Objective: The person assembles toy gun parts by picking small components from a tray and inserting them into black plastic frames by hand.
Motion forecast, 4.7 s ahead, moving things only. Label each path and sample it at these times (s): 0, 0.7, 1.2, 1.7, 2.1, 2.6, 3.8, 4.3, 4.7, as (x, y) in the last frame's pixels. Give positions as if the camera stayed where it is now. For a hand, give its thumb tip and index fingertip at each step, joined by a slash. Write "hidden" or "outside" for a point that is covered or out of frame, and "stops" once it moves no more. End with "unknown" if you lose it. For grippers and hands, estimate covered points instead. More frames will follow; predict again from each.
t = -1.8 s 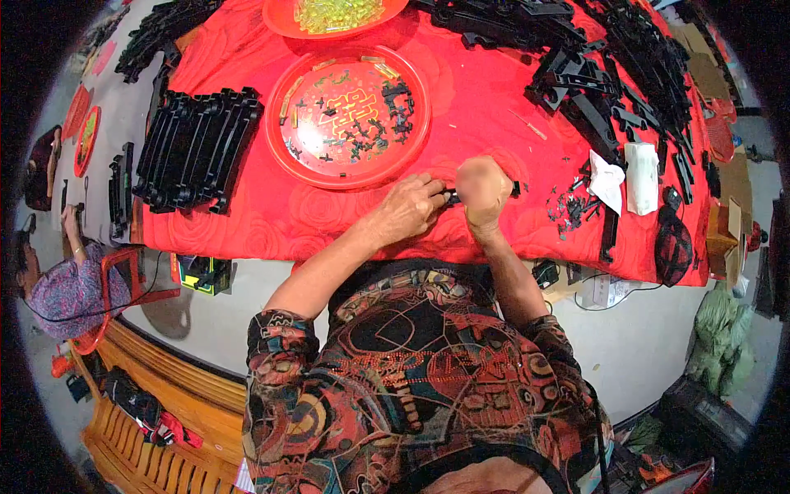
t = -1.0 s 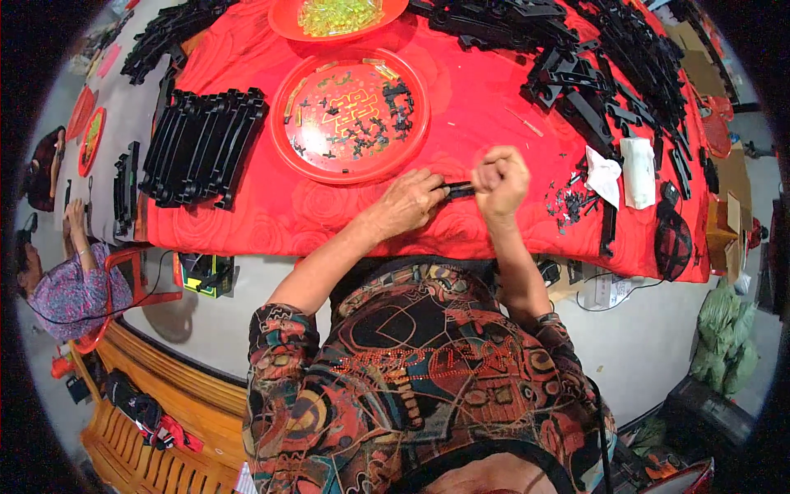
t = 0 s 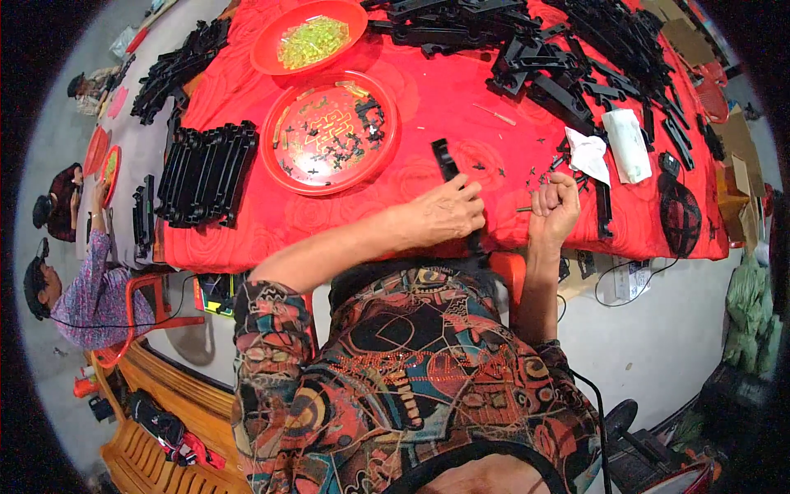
black plastic frame: (460, 198) (439, 192) (426, 200) (419, 205) (417, 207) (416, 208) (417, 193) (423, 187) (447, 197)
thin metal rod tool: (527, 209) (513, 206) (484, 188) hidden hidden hidden (470, 172) (485, 177) (512, 212)
left hand: (461, 224)/(465, 217) (444, 222)/(435, 184) (394, 217)/(416, 201) (399, 218)/(415, 206) (401, 218)/(411, 207) (397, 219)/(408, 206) (409, 207)/(412, 198) (410, 192)/(439, 181) (431, 189)/(451, 178)
right hand: (562, 182)/(555, 176) (546, 179)/(529, 172) (494, 160)/(484, 150) (471, 168)/(461, 160) (470, 171)/(461, 163) (465, 170)/(456, 163) (474, 171)/(471, 173) (489, 176)/(483, 178) (536, 171)/(529, 167)

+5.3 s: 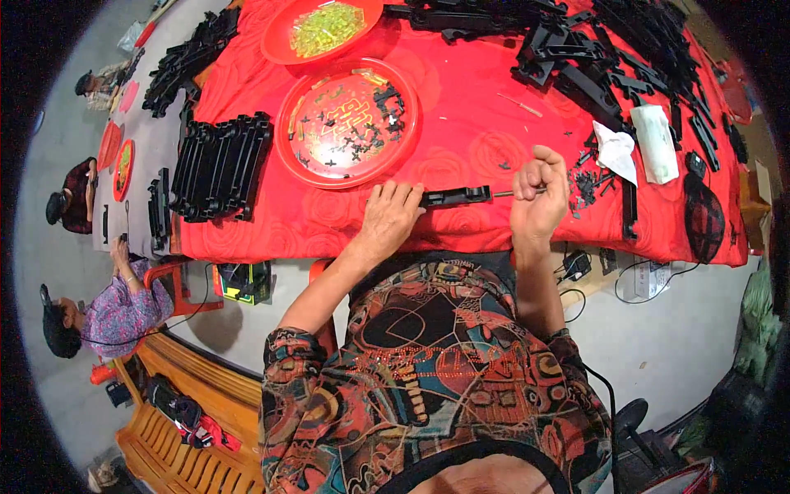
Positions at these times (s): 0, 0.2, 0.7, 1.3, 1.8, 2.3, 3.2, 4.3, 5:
thin metal rod tool: (510, 194) (490, 193) hidden hidden hidden hidden hidden hidden hidden
left hand: (418, 212)/(417, 187) (417, 214)/(422, 192) (415, 214)/(428, 201) (415, 213)/(434, 201) (415, 214)/(434, 201) (414, 212)/(435, 200) (422, 207)/(425, 193) (431, 203)/(423, 195) (432, 203)/(425, 194)
right hand: (546, 163)/(540, 149) (529, 161)/(516, 153) (498, 159)/(483, 162) (493, 158)/(473, 164) (488, 155)/(466, 164) (483, 153)/(463, 163) (484, 153)/(463, 164) (488, 162)/(468, 171) (484, 155)/(464, 165)

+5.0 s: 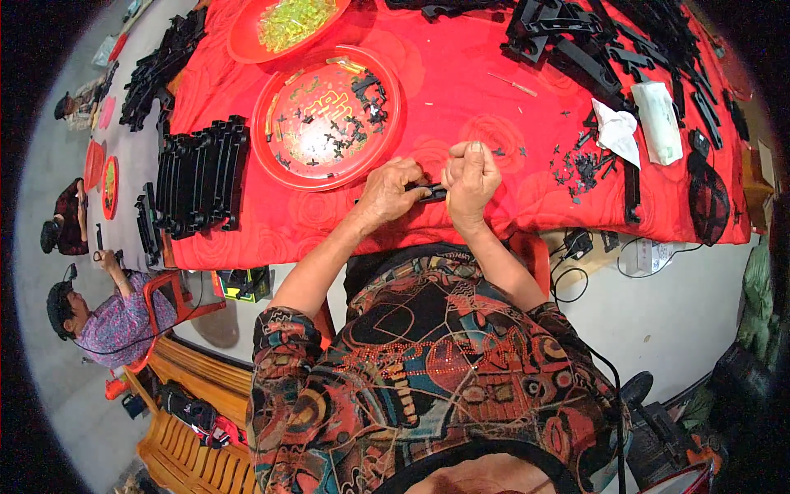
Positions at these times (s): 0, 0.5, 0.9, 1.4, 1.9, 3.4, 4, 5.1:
black plastic frame: (426, 193) (427, 189) (427, 192) (427, 194) (428, 191) (421, 194) (216, 177) hidden
round red tray of small parts: (327, 117) (327, 117) (327, 117) (327, 117) (327, 117) (327, 117) (327, 117) (323, 136)
left hand: (424, 194)/(415, 185) (425, 191)/(415, 183) (426, 192)/(415, 184) (428, 195)/(418, 184) (425, 192)/(419, 180) (408, 209)/(421, 192) (215, 190)/(206, 182) (383, 192)/(363, 193)
right hand: (477, 143)/(455, 154) (479, 143)/(457, 154) (474, 143)/(452, 155) (465, 141)/(445, 154) (468, 140)/(449, 151) (444, 150)/(432, 153) (485, 148)/(472, 151) (468, 152)/(459, 156)

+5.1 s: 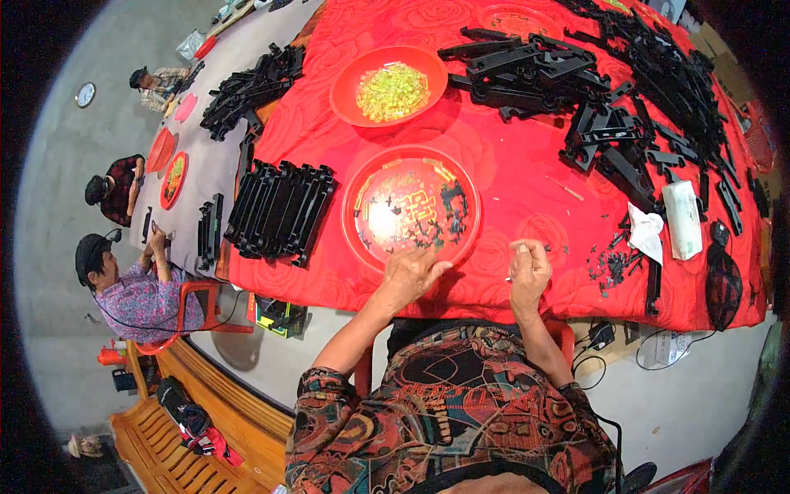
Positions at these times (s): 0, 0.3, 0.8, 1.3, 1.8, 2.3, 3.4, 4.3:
black plastic frame: hidden hidden hidden hidden hidden hidden (524, 249) (487, 251)
round red tray of small parts: (411, 210) (411, 217) (411, 217) (411, 217) (411, 217) (411, 217) (403, 217) (396, 190)
left hand: (446, 267)/(429, 264) (440, 227)/(433, 224) (432, 187)/(438, 175) (434, 190)/(425, 178) (397, 194)/(381, 195) (378, 194)/(363, 195) (432, 276)/(428, 264) (456, 261)/(458, 241)
right hand: (522, 244)/(515, 247) (522, 246)/(515, 248) (504, 254)/(504, 252) (509, 249)/(505, 250) (506, 249)/(504, 252) (586, 173)/(594, 178) (546, 244)/(546, 237) (522, 238)/(517, 226)

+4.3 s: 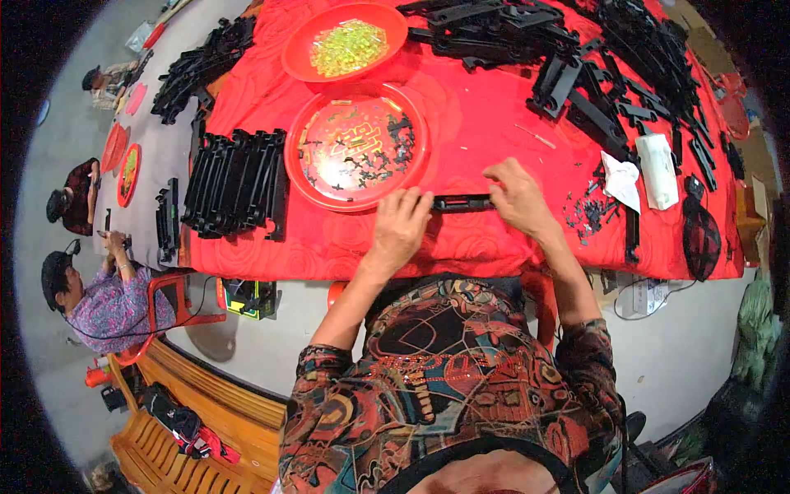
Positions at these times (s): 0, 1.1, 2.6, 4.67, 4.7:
left hand: (428, 216)/(429, 194) (360, 146)/(355, 140) (437, 217)/(439, 204) (431, 213)/(437, 198) (433, 213)/(437, 198)
right hand: (497, 187)/(491, 175) (534, 186)/(521, 177) (470, 201)/(473, 197) (469, 218)/(461, 204) (475, 214)/(469, 200)

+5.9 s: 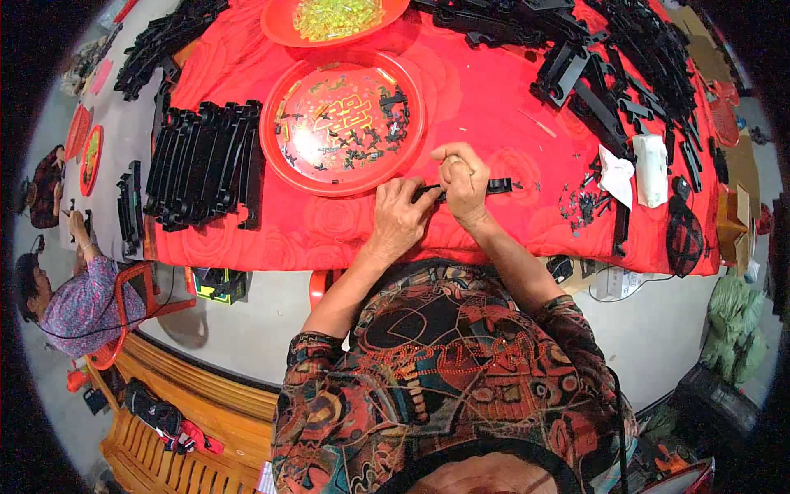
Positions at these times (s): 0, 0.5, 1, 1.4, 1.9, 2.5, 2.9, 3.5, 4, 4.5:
small black plastic clip: hidden hidden hidden hidden hidden hidden hidden (449, 219) (465, 187) (468, 188)
left hand: (430, 208)/(438, 191) (423, 203)/(439, 188) (420, 206)/(440, 188) (424, 208)/(442, 190) (422, 191)/(428, 176) (375, 102)/(369, 97) (406, 145)/(399, 140) (441, 225)/(437, 218) (424, 206)/(427, 192) (423, 202)/(430, 192)
right hand: (454, 158)/(436, 158) (492, 150)/(474, 141) (493, 158)/(477, 152) (478, 166)/(460, 163) (516, 175)/(501, 167) (505, 189)/(493, 184) (483, 188)/(487, 172) (463, 218)/(465, 217) (469, 186)/(474, 189) (470, 192)/(478, 191)

